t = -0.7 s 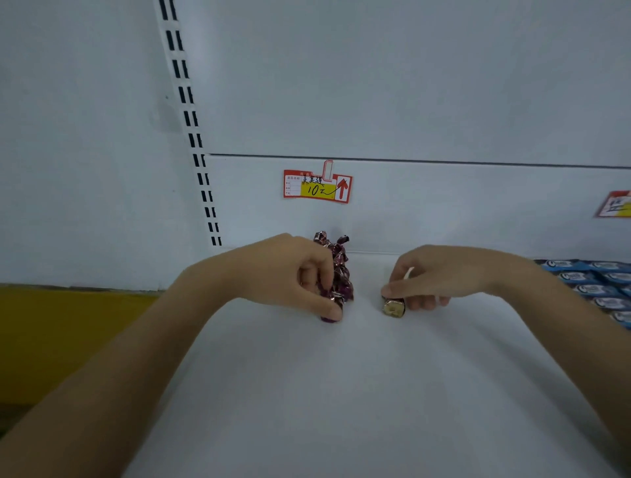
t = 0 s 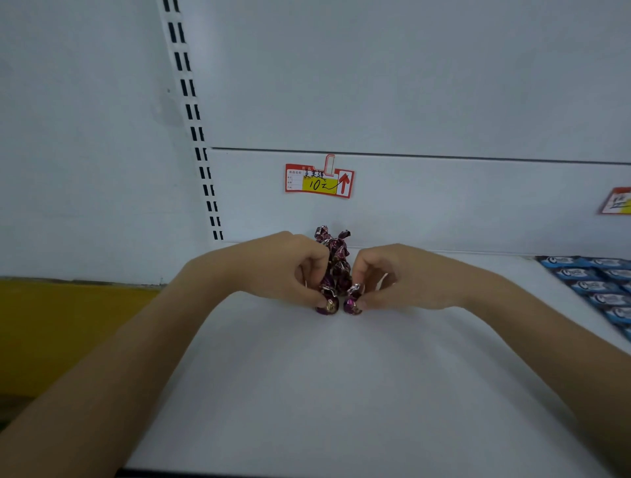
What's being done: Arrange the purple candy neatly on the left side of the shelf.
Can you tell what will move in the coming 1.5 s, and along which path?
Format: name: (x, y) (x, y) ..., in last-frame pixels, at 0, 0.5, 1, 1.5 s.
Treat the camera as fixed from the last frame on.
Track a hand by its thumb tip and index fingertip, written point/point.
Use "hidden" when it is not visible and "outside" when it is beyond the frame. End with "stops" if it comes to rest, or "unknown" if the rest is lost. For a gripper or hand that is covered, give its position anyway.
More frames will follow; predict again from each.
left hand: (327, 303)/(316, 285) (299, 270)/(311, 237) (318, 277)/(319, 263) (311, 273)/(311, 266)
right hand: (351, 305)/(352, 290) (366, 272)/(348, 240) (355, 292)/(338, 250) (352, 288)/(349, 266)

